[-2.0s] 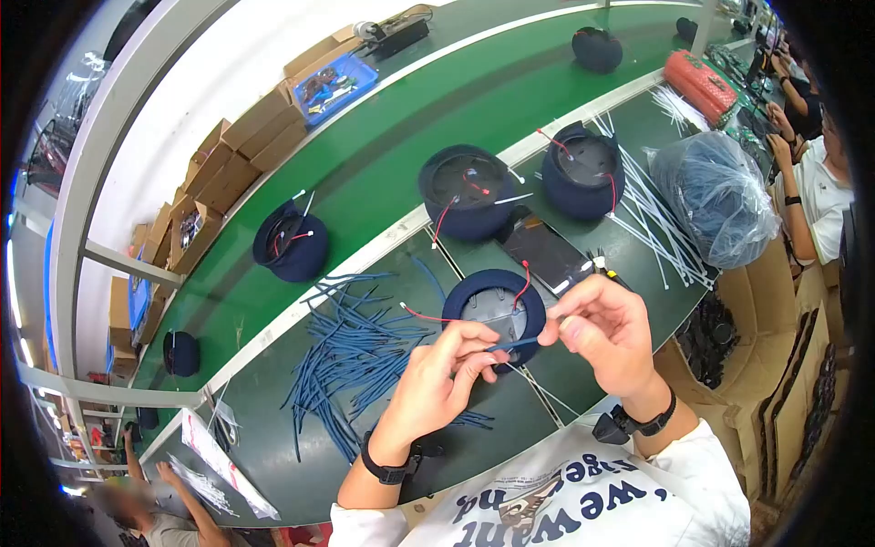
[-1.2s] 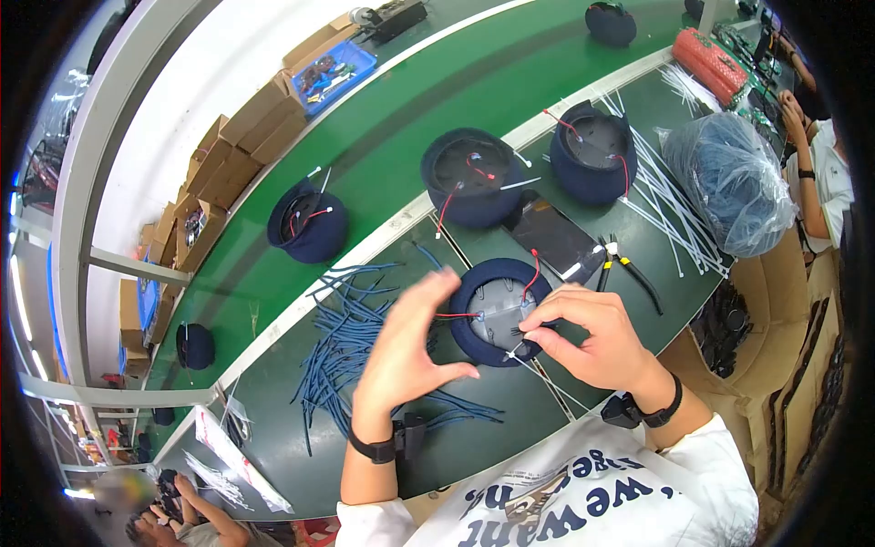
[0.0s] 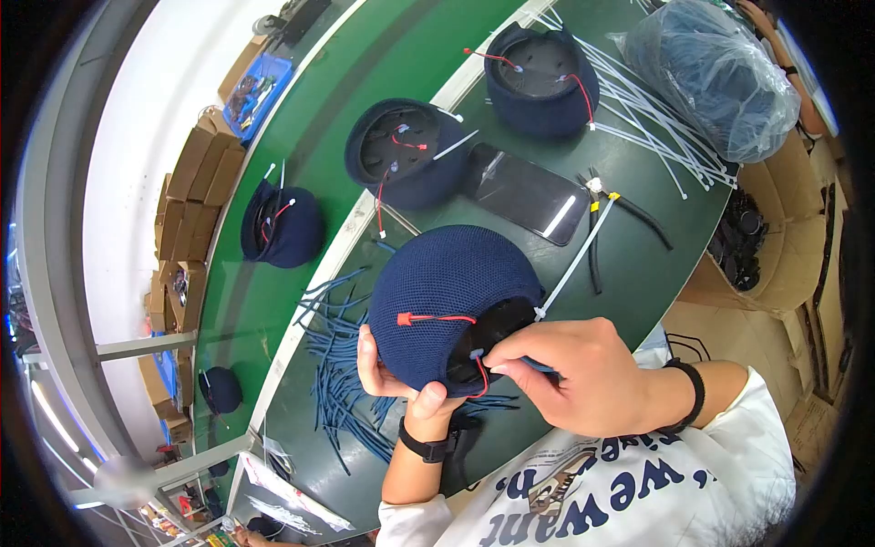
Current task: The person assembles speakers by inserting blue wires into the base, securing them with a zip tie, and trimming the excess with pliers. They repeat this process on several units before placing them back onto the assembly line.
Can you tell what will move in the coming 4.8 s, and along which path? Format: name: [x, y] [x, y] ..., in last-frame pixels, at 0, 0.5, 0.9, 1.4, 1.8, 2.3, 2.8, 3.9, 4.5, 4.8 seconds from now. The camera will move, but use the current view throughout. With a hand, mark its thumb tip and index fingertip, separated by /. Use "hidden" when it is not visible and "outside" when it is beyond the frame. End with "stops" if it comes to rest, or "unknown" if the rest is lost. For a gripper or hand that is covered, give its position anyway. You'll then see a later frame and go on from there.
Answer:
navy fabric-covered speaker: [455, 309] [435, 307] [418, 310] [214, 303] [224, 238] stops
navy fabric-covered speaker: [282, 224] [282, 224] [282, 224] [282, 224] [282, 224] [405, 312] [473, 286] [473, 286] [475, 281] [475, 295]
short blue cord: [526, 362] [479, 355] hidden hidden hidden hidden hidden hidden hidden hidden
left hand: [445, 385]/[351, 340] [473, 346]/[406, 376] [453, 359]/[372, 373] [275, 282]/[221, 311] [335, 184]/[246, 182] [426, 399]/[343, 260] [533, 394]/[535, 361] [531, 354]/[530, 345] [522, 342]/[522, 336] [501, 404]/[413, 279]
right hand: [504, 367]/[498, 360] [497, 364]/[483, 345] [486, 385]/[466, 353] [526, 300]/[512, 274] [527, 312]/[514, 295] [545, 319]/[515, 303] [570, 333]/[555, 329] [560, 338]/[551, 332] [589, 304]/[593, 310] [571, 284]/[540, 200]

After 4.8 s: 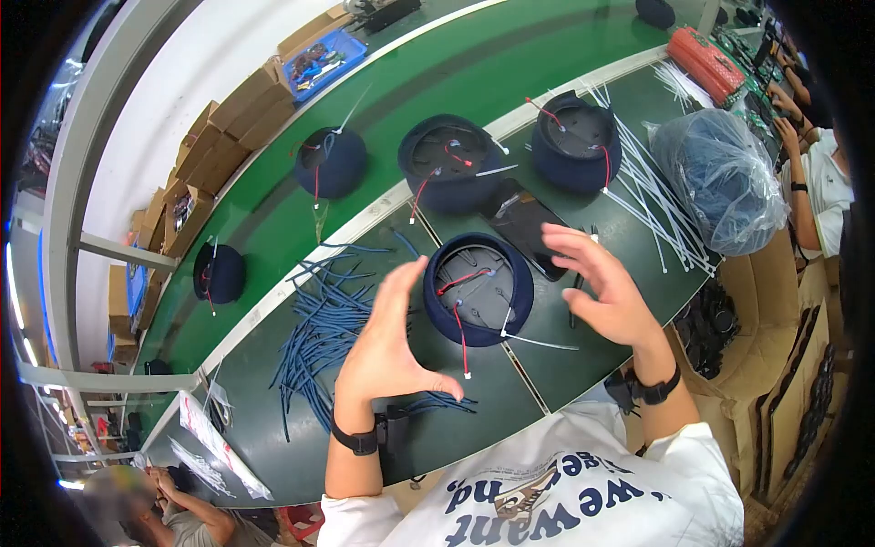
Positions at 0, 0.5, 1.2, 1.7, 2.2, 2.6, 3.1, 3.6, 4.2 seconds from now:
left hand: [470, 393]/[432, 261] [487, 357]/[444, 243] [470, 367]/[435, 272] [510, 354]/[514, 342] [489, 368]/[468, 310] [463, 318]/[437, 264] [493, 357]/[430, 255] [507, 356]/[502, 325] [400, 322]/[395, 300]
right hand: [556, 305]/[549, 233] [507, 353]/[487, 229] [519, 355]/[510, 285] [537, 358]/[554, 355] [564, 321]/[577, 320] [491, 283]/[480, 258] [500, 356]/[499, 245] [534, 336]/[546, 342] [605, 312]/[587, 266]

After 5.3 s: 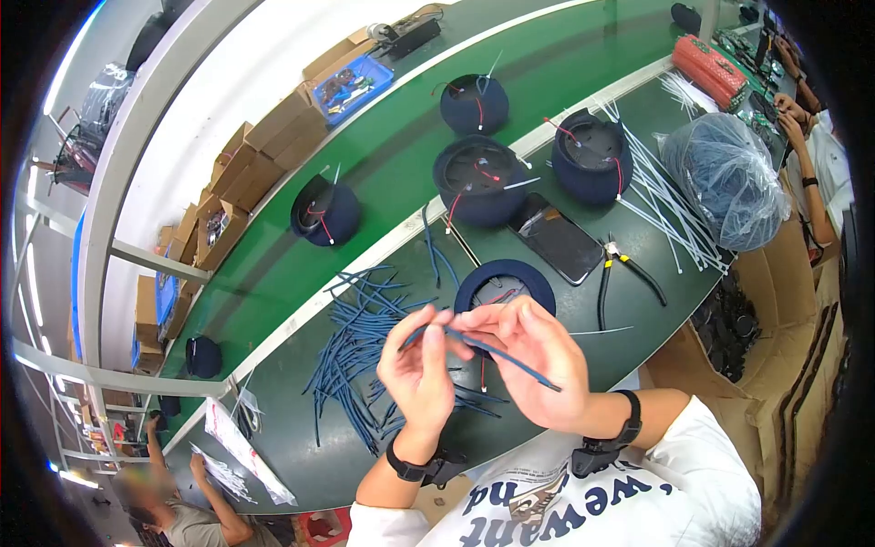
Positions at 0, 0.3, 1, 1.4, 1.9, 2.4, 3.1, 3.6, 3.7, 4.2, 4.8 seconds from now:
navy fabric-covered speaker: [505, 291] [505, 291] [505, 291] [505, 291] [505, 291] [505, 291] [523, 312] [507, 300] [504, 300] [500, 305] [486, 300]
short blue cord: [489, 349] [491, 311] [513, 298] [511, 304] [513, 303] [501, 308] [554, 344] [557, 347] [558, 346] [554, 344] [558, 353]
left hand: [435, 329]/[420, 304] [471, 286]/[466, 273] [493, 304]/[493, 286] [498, 309]/[497, 291] [500, 310]/[495, 292] [502, 313]/[493, 302] [515, 372]/[515, 288] [516, 343]/[507, 311] [511, 336]/[512, 315] [505, 338]/[521, 327] [506, 337]/[499, 313]
right hand: [519, 320]/[485, 312] [516, 356]/[490, 350] [539, 289]/[525, 273] [516, 310]/[518, 294] [531, 295]/[517, 263] [513, 316]/[505, 303] [539, 346]/[542, 335] [535, 343]/[531, 334] [534, 341]/[530, 334] [533, 342]/[537, 332] [532, 337]/[527, 332]

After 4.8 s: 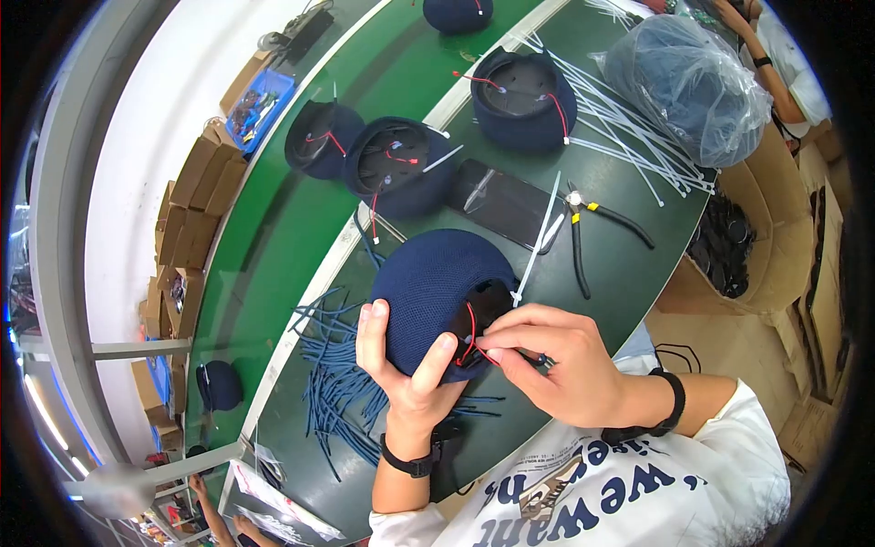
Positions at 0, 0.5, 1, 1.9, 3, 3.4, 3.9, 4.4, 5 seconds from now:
navy fabric-covered speaker: [444, 301] [384, 295] [275, 254] [293, 211] stops
navy fabric-covered speaker: [323, 139] [323, 139] [333, 121] [402, 395] [449, 281] [449, 281] [449, 281] [453, 273] [462, 281]
short blue cord: [533, 360] [430, 332] hidden hidden hidden hidden hidden hidden hidden
left hand: [475, 341]/[447, 337] [433, 338]/[341, 315] [295, 272]/[230, 281] [482, 409]/[335, 386] [526, 338]/[522, 318] [510, 328]/[508, 316] [513, 324]/[507, 311] [502, 325]/[474, 292] [489, 342]/[404, 248]
right hand: [498, 349]/[490, 345] [501, 346]/[478, 313] [332, 151]/[318, 82] [451, 466]/[340, 373] [530, 291]/[510, 286] [537, 309]/[525, 301] [525, 314]/[519, 308] [544, 266]/[540, 273] [496, 343]/[459, 214]

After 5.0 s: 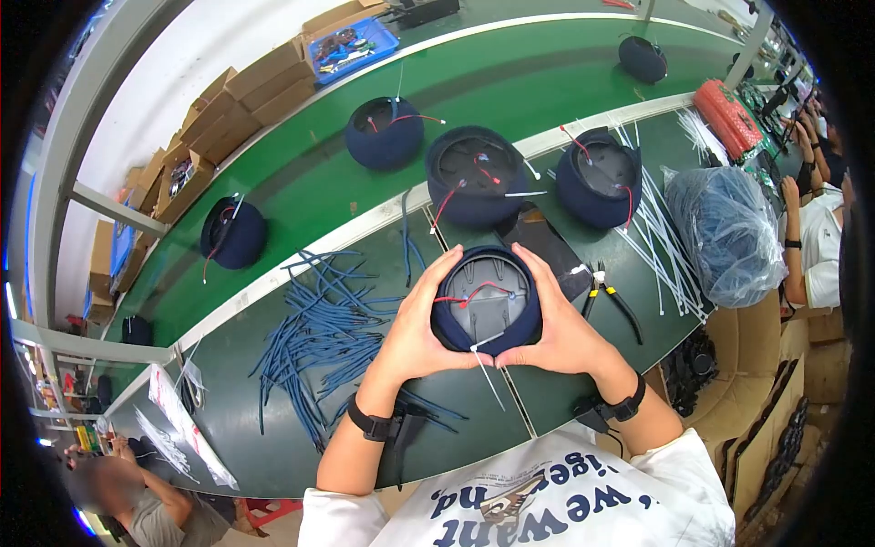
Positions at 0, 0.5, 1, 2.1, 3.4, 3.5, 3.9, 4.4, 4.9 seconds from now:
navy fabric-covered speaker: [485, 301] [488, 304] [486, 304] [485, 313] [485, 316] [486, 316] [484, 320] [480, 325] [470, 330]
left hand: [489, 363]/[458, 249] [484, 354]/[481, 246] [475, 379]/[466, 247] [486, 357]/[488, 275] [471, 285]/[475, 261] [474, 286]/[481, 264] [469, 277]/[474, 263] [457, 285]/[437, 300] [458, 313]/[440, 290]
right hand: [497, 367]/[518, 245] [495, 361]/[498, 248] [505, 350]/[513, 250] [512, 305]/[497, 280] [499, 292]/[514, 276] [499, 291]/[514, 277] [493, 282]/[502, 272] [476, 300]/[470, 273] [469, 289]/[457, 273]

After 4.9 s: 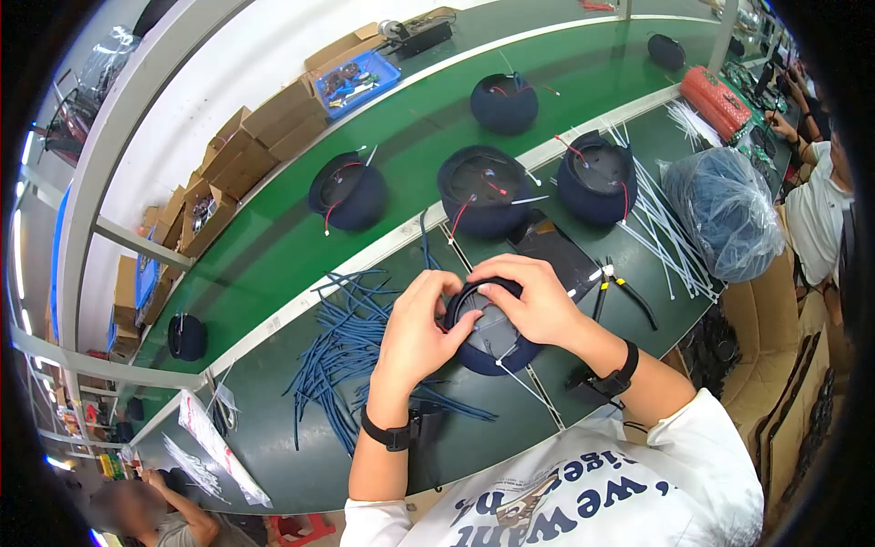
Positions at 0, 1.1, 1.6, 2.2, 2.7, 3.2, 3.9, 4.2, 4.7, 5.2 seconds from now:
navy fabric-covered speaker: [492, 328] [493, 328] [496, 322] [498, 323] [493, 318] [498, 314] [492, 309] stops
short blue cord: hidden hidden hidden hidden hidden hidden [366, 278] [518, 326] [499, 330] [490, 329]
left hand: [479, 312]/[461, 291] [494, 386]/[451, 317] [502, 381]/[471, 282] [491, 382]/[489, 296] [485, 339]/[475, 291] [514, 369]/[514, 357] [372, 280]/[368, 272] [464, 329]/[455, 320] [490, 333]/[499, 320] [490, 335]/[489, 328]
right hand: [487, 289]/[475, 276] [569, 354]/[559, 324] [519, 385]/[518, 274] [521, 375]/[501, 288] [514, 377]/[520, 338] [535, 367]/[538, 361] [543, 361]/[539, 358] [539, 299]/[490, 284] [522, 312]/[503, 289] [507, 332]/[494, 318]

